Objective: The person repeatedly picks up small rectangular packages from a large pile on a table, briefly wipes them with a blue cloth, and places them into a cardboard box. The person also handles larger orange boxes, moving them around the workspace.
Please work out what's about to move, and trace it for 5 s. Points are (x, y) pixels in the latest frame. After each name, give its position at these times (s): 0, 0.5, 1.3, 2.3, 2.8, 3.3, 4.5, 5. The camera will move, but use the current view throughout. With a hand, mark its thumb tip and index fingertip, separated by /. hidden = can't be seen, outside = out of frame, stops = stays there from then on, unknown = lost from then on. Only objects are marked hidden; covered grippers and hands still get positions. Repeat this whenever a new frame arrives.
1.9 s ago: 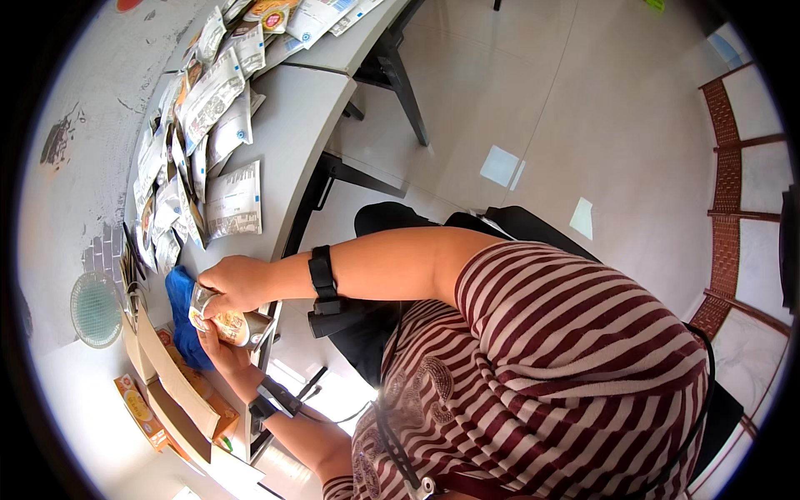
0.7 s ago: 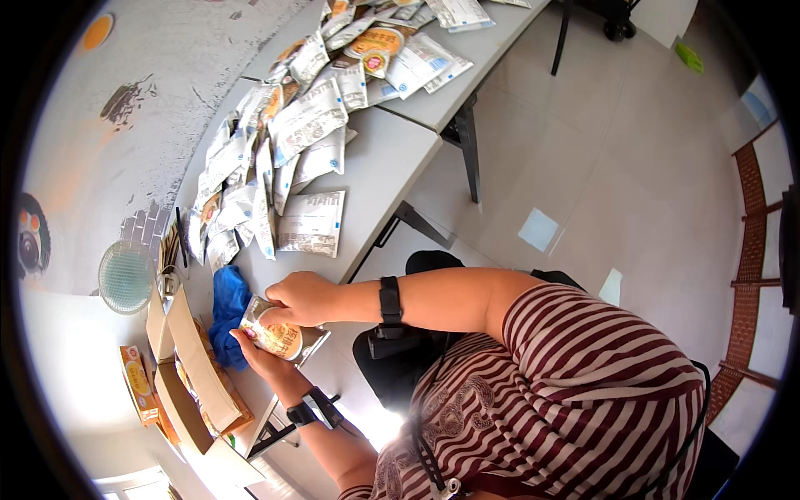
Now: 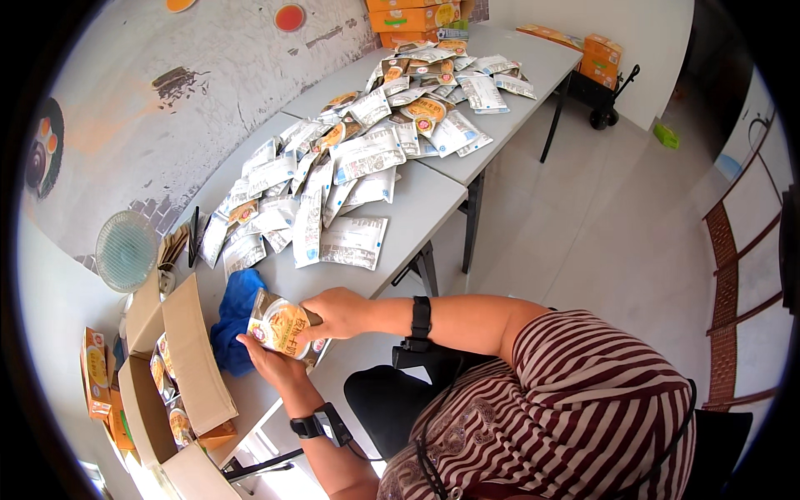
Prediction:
walnut milk pouch: (285, 326) (280, 318) (278, 322) (292, 308) (296, 286) (285, 305) (274, 309) (284, 306)
left hand: (239, 336)/(256, 311) (285, 320)/(270, 309) (285, 322)/(270, 310) (243, 330)/(260, 299) (247, 325)/(271, 296) (284, 312)/(284, 299) (264, 314)/(257, 303) (271, 316)/(268, 306)
right hand: (302, 342)/(315, 319) (298, 335)/(314, 314) (300, 334)/(311, 314) (303, 309)/(300, 300) (306, 286)/(303, 279) (296, 310)/(302, 299) (302, 267)/(296, 283) (318, 266)/(313, 279)

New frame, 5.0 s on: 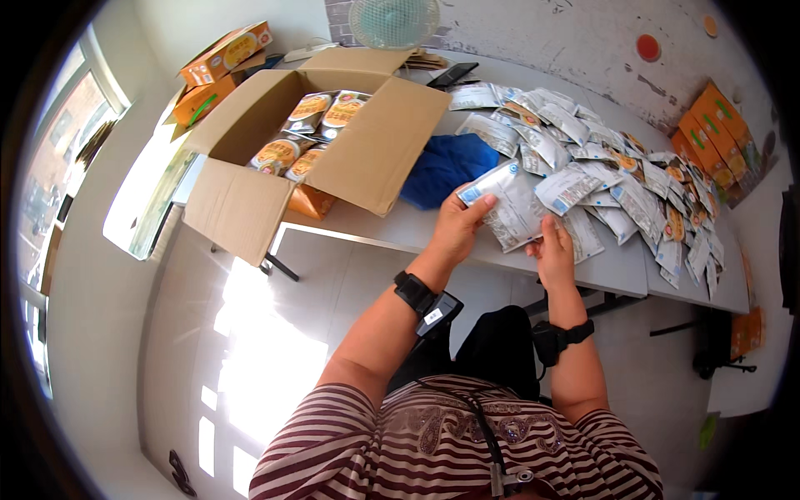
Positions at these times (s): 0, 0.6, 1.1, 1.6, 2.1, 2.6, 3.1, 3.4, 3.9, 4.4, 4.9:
walnut milk pouch: (506, 204) (525, 253) (406, 159) (283, 133) (272, 163) (299, 161) stops
walnut milk pouch: (568, 187) (568, 187) (568, 187) (568, 187) (568, 187) (568, 187) (559, 186) (561, 168) (515, 212) (493, 210) (517, 187)
left hand: (493, 197)/(493, 188) (506, 245)/(514, 229) (383, 176)/(392, 126) (287, 113)/(287, 108) (287, 150)/(282, 138) (485, 182)/(495, 175) (492, 199)/(500, 192) (492, 196)/(502, 192) (494, 189)/(509, 187) (463, 174)/(480, 178) (495, 192)/(502, 184)
right hand: (553, 214)/(532, 214) (581, 231)/(554, 220) (568, 223)/(543, 210) (559, 220)/(535, 210) (545, 216)/(523, 209) (531, 224)/(521, 217) (557, 208)/(552, 193) (578, 151)/(572, 151) (548, 179)/(542, 179) (521, 202)/(505, 203) (525, 212)/(521, 201)

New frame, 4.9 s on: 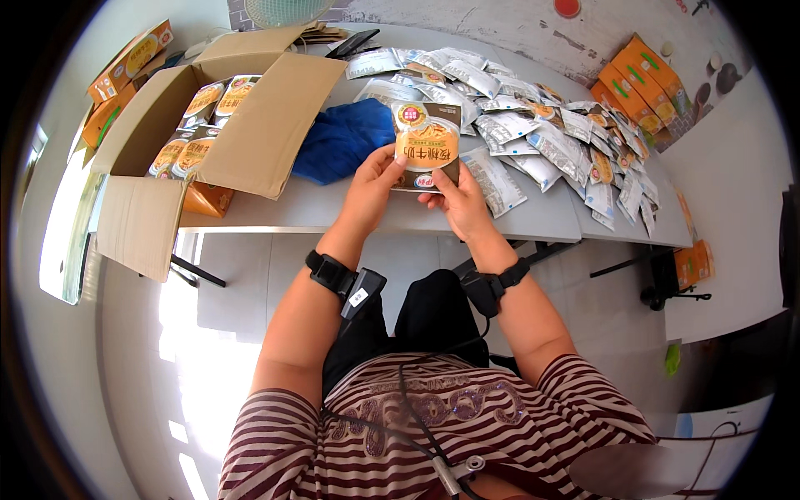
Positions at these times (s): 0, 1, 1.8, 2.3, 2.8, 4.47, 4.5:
walnut milk pouch: (426, 146) (442, 156) (426, 173) (423, 147) (220, 46) (237, 88) (237, 88)
left hand: (402, 154)/(410, 146) (400, 163)/(412, 155) (405, 155)/(416, 161) (424, 153)/(411, 121) (229, 50)/(214, 26) (408, 149)/(414, 144) (406, 151)/(412, 146)
right hand: (437, 171)/(432, 161) (442, 177)/(443, 159) (428, 197)/(430, 165) (462, 182)/(439, 158) (437, 187)/(424, 179) (448, 195)/(453, 179) (456, 195)/(463, 177)

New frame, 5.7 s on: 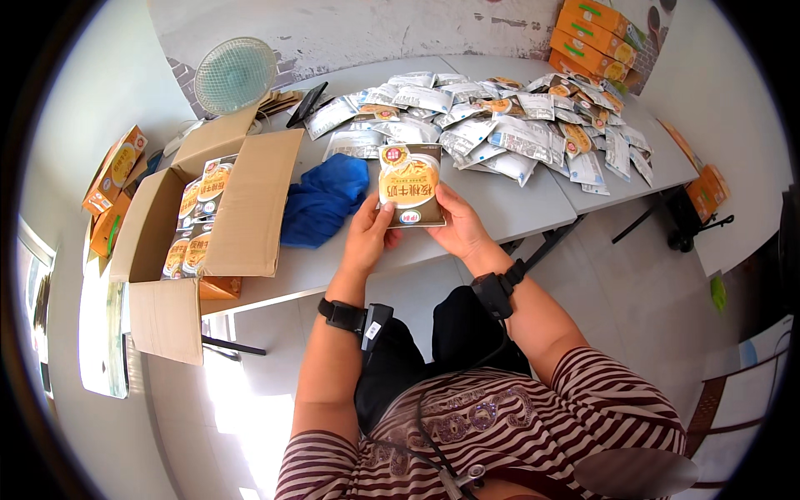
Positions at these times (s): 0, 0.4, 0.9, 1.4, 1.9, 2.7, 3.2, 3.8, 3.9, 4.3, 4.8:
walnut milk pouch: (410, 185) (391, 209) (413, 180) (389, 199) (385, 207) (408, 201) (400, 191) (186, 148) (166, 171) (178, 198) (196, 196)
left hand: (389, 201)/(396, 192) (345, 198)/(353, 190) (385, 200)/(393, 209) (342, 195)/(357, 202) (338, 195)/(356, 206) (407, 212)/(399, 200) (406, 205)/(388, 180) (186, 150)/(184, 139) (166, 171)/(165, 165) (170, 192)/(170, 191) (196, 191)/(192, 197)
right hand: (443, 180)/(419, 177) (432, 191)/(412, 195) (452, 187)/(435, 181) (434, 196)/(413, 211) (425, 210)/(410, 223) (420, 215)/(416, 203) (450, 190)/(426, 187) (444, 197)/(423, 198) (442, 198)/(422, 201) (445, 199)/(426, 208) (444, 202)/(428, 213)

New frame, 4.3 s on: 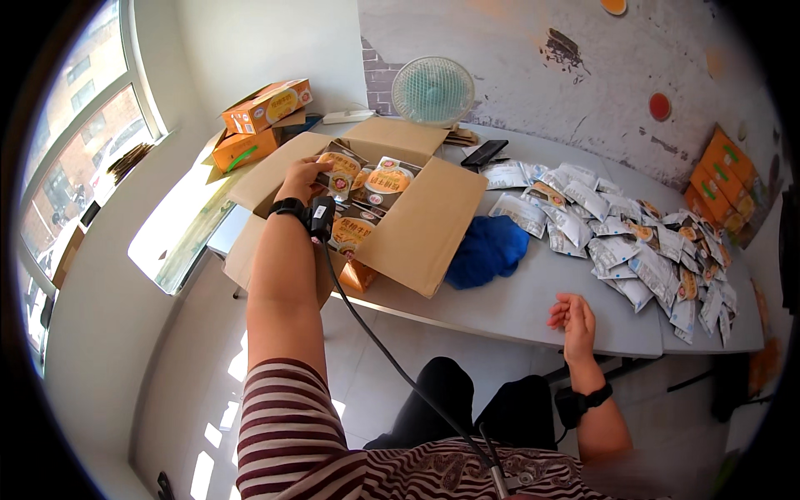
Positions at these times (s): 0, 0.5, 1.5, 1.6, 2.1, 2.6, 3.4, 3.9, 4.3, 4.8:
walnut milk pouch: (336, 171) (349, 178) stops
walnut milk pouch: (658, 274) (658, 274) (658, 274) (658, 274) (652, 268) (661, 269) (558, 282) (553, 283) (556, 285) (563, 280)
left hand: (332, 161)/(331, 160) (352, 174)/(344, 177) (538, 260)/(543, 253) (537, 269)/(542, 266) (539, 287)/(543, 284) (542, 292)/(545, 287) (550, 297)/(553, 281) (548, 291)/(551, 286) (553, 297)/(550, 288) (548, 309)/(548, 280)
right hand: (579, 298)/(559, 298) (578, 301)/(559, 304) (579, 293)/(563, 291) (605, 294)/(588, 290) (662, 286)/(652, 295) (672, 250)/(661, 260) (596, 275)/(582, 272) (557, 298)/(549, 291) (562, 300)/(554, 290) (557, 305)/(561, 285)

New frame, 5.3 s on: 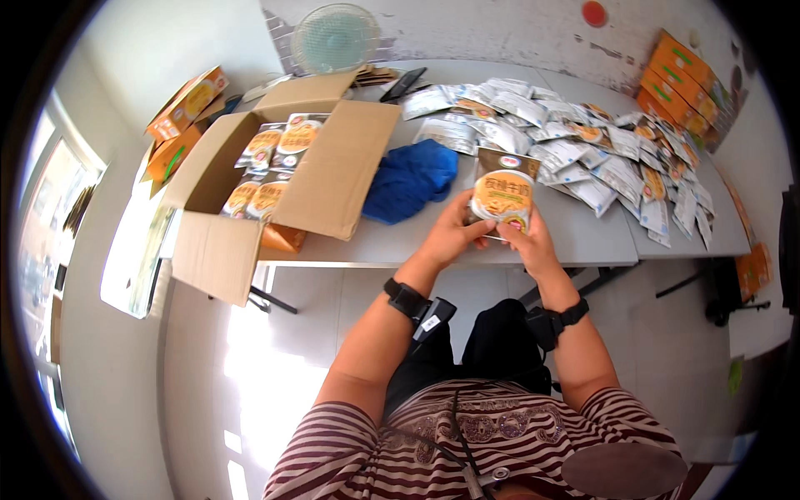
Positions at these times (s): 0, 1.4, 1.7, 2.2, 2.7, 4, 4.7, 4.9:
walnut milk pouch: (504, 192) (223, 164) (221, 184) (240, 184) (238, 190) stops
walnut milk pouch: (559, 154) (559, 154) (559, 154) (559, 154) (559, 154) (557, 154) (550, 139) (524, 142)
left hand: (493, 222)/(489, 195) (229, 167)/(227, 148) (223, 183)/(224, 169) (236, 185)/(238, 177) (232, 157)/(225, 143) (484, 208)/(485, 204) (488, 208)/(490, 204) (484, 198)/(490, 200)
right hand: (500, 225)/(506, 200) (527, 204)/(505, 203) (524, 203)/(505, 204) (522, 208)/(505, 208) (504, 210)/(490, 208) (579, 159)/(575, 145) (567, 125)/(565, 123) (552, 122)/(551, 121)

